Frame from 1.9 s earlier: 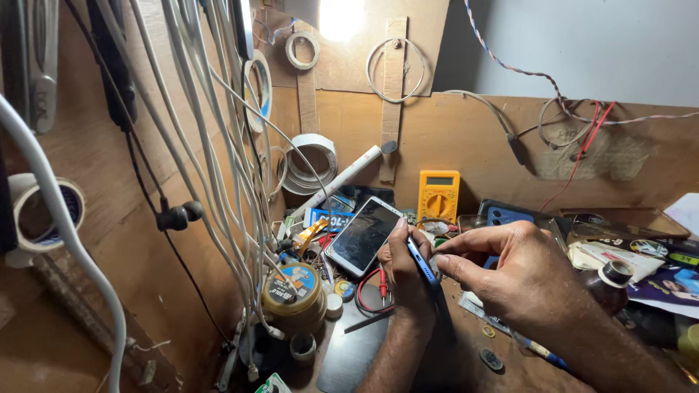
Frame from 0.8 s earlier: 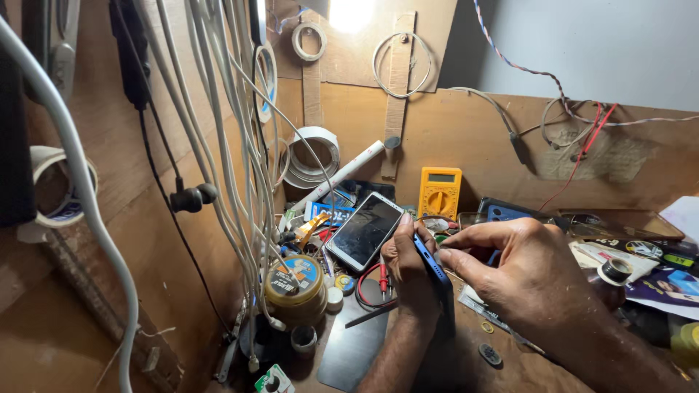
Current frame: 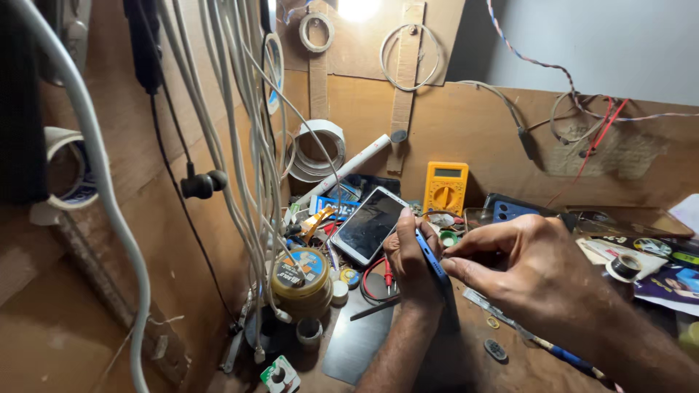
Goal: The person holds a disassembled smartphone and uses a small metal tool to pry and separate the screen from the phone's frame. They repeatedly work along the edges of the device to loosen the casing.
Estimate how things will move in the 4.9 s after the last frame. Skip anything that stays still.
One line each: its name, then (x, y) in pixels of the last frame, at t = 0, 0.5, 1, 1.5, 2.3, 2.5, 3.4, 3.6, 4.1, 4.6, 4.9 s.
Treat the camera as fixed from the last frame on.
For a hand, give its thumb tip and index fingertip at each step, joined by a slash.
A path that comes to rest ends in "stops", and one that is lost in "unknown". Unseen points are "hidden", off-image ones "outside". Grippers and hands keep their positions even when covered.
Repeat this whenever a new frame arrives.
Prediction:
blue-framed smartphone with exposed battery: (440, 275) (431, 270) (434, 274) (437, 274) (411, 277) (423, 277) (441, 251) (428, 248) (419, 246) (413, 252) (413, 254)
small metal pry tool: hidden hidden hidden hidden hidden hidden hidden (494, 293) (475, 307) (473, 310) (471, 312)
left hand: (401, 210)/(426, 252) (392, 213)/(418, 251) (397, 213)/(422, 253) (395, 217)/(421, 253) (367, 217)/(397, 244) (379, 219)/(405, 247) (449, 229)/(446, 227) (431, 222)/(430, 223) (419, 222)/(421, 226) (411, 224)/(413, 231) (413, 225)/(410, 228)
right hand: (448, 267)/(449, 260) (435, 260)/(440, 255) (445, 268)/(443, 269) (447, 266)/(454, 266) (468, 301)/(466, 326) (464, 297)/(473, 303) (531, 244)/(494, 270) (503, 265)/(479, 269) (478, 280)/(480, 269) (473, 279)/(474, 271) (471, 277)/(472, 272)

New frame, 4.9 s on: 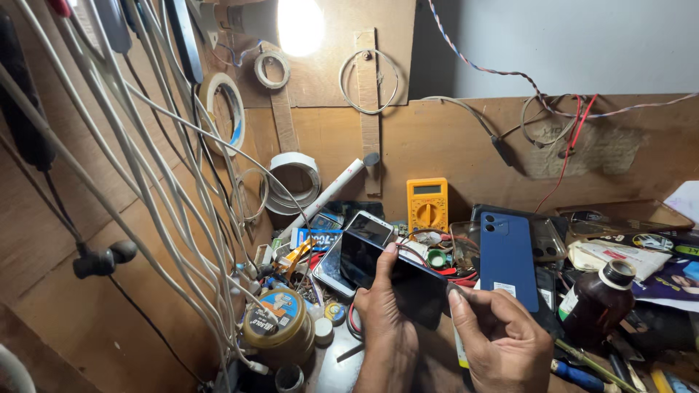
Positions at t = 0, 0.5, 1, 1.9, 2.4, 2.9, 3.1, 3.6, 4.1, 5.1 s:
blue-framed smartphone with exposed battery: (395, 278) (397, 283) (390, 276) (375, 277) (378, 280) (384, 275) (385, 274) (387, 272) (389, 270) (400, 259)
small metal pry tool: (459, 336) (459, 291) (464, 306) (436, 277) (437, 280) (445, 290) (448, 294) (456, 304) (456, 307) (461, 305)
left hand: (390, 249)/(390, 251) (397, 254)/(386, 260) (385, 247)/(392, 252) (364, 249)/(373, 264) (372, 250)/(381, 259) (383, 248)/(378, 257) (388, 248)/(368, 257) (408, 253)/(363, 260) (417, 256)/(368, 267) (432, 256)/(380, 262)
right hand: (454, 299)/(456, 292) (458, 294)/(462, 291) (471, 299)/(470, 289) (438, 282)/(442, 274) (438, 281)/(443, 274) (445, 279)/(452, 277) (450, 283)/(455, 280) (457, 294)/(461, 292) (455, 299)/(459, 294) (460, 295)/(459, 287)

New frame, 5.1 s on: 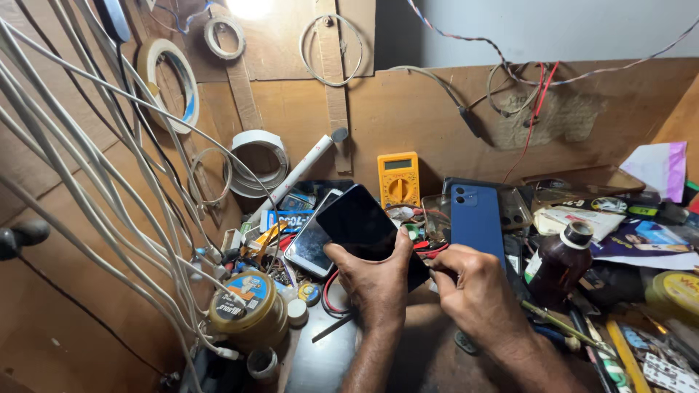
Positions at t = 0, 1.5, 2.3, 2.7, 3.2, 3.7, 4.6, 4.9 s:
blue-framed smartphone with exposed battery: (371, 237) (365, 234) (383, 238) (384, 238) (388, 239) (391, 243) (401, 251) (404, 253)
left hand: (404, 232)/(352, 242) (363, 211)/(363, 215) (349, 211)/(398, 209) (347, 217)/(397, 199) (352, 219)/(403, 205) (356, 225)/(405, 212) (368, 226)/(419, 222) (369, 230)/(422, 228)
right hand: (433, 270)/(431, 262) (451, 246)/(450, 243) (431, 261)/(434, 256) (434, 265)/(441, 258) (438, 269)/(441, 261) (439, 272)/(443, 265) (446, 266)/(446, 252) (448, 263)/(443, 250)

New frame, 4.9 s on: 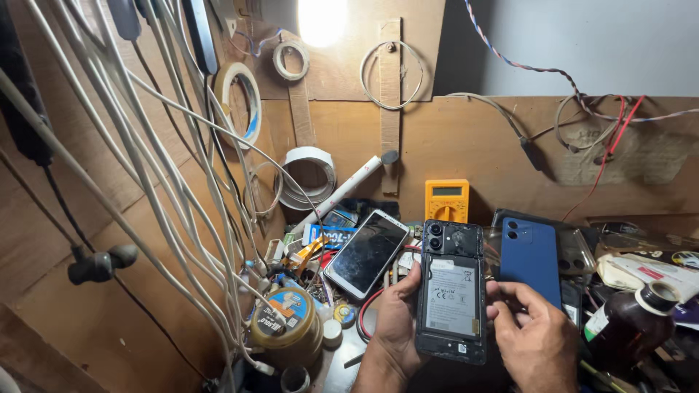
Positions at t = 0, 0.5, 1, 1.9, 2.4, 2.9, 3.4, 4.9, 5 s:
blue-framed smartphone with exposed battery: (452, 290) (450, 289) (447, 289) (412, 269) (420, 279) (421, 280) (427, 281) (434, 291) (430, 292)
small metal pry tool: hidden hidden hidden hidden (488, 326) (494, 336) (503, 318) (546, 321) (565, 328)
left hand: (416, 260)/(474, 266) (415, 259)/(472, 258) (409, 257)/(468, 259) (374, 250)/(428, 237) (381, 253)/(435, 241) (382, 253)/(440, 243) (385, 252)/(444, 245) (395, 261)/(448, 258) (391, 263)/(445, 257)
right hand: (498, 304)/(494, 289) (498, 299)/(499, 296) (498, 301)/(501, 299) (457, 333)/(459, 313) (492, 305)/(494, 294) (460, 336)/(471, 327) (475, 322)/(480, 314) (515, 306)/(514, 307) (533, 300)/(534, 304)

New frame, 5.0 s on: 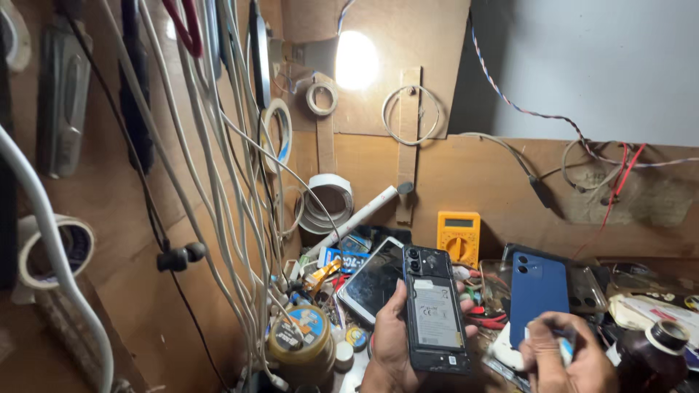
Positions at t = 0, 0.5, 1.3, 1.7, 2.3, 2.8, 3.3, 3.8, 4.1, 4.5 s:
blue-framed smartphone with exposed battery: (434, 307) (441, 308) (439, 307) (432, 302) (470, 301) (467, 299) (428, 297) (426, 294) (427, 294) (430, 308)
small metal pry tool: (561, 348) (574, 349) (555, 342) (554, 340) (553, 336) (526, 333) (496, 330) (462, 327) (460, 330) (471, 360)
left hand: (397, 277)/(449, 274) (405, 269)/(465, 265) (408, 276)/(456, 269) (410, 266)/(434, 273) (418, 273)/(441, 267) (439, 281)/(457, 277) (406, 266)/(422, 280) (407, 265)/(423, 279) (410, 265)/(423, 277) (419, 274)/(448, 273)
right hand: (531, 320)/(533, 324) (547, 326)/(559, 314) (513, 322)/(524, 326) (531, 303)/(503, 319) (523, 326)/(509, 321) (515, 319)/(497, 319) (522, 313)/(506, 332) (464, 333)/(465, 320) (461, 335)/(465, 322) (461, 339)/(461, 337)

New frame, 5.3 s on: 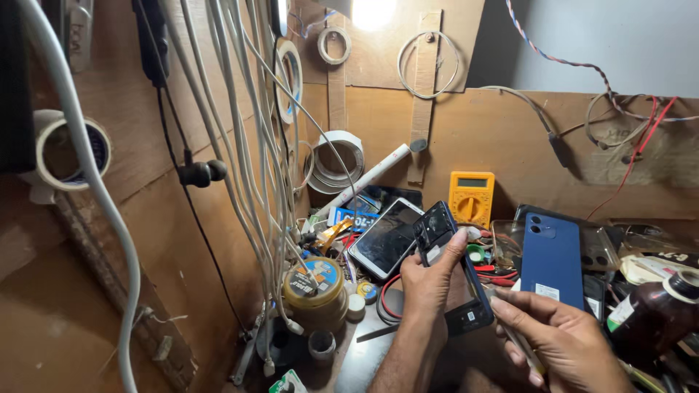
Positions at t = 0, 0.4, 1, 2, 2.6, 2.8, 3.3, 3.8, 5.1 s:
blue-framed smartphone with exposed battery: (452, 270) (453, 265) (455, 259) (449, 283) (450, 287) (449, 285) (448, 285) (448, 287) (435, 284)
small metal pry tool: (516, 333) (518, 338) (531, 329) (453, 274) (451, 281) (449, 286) (456, 298) (462, 309) hidden
left hand: (463, 234)/(470, 235) (456, 231)/(441, 236) (426, 214)/(452, 242) (432, 232)/(475, 244) (434, 233)/(477, 241) (435, 235)/(478, 241) (436, 235)/(480, 236) (432, 237)/(464, 248) (407, 237)/(443, 269)
right hand: (502, 307)/(493, 299) (509, 317)/(500, 305) (518, 314)/(518, 296) (461, 294)/(462, 268) (462, 307)/(456, 275) (462, 312)/(454, 281) (464, 313)/(459, 288) (471, 327)/(465, 303) (492, 348)/(474, 319)

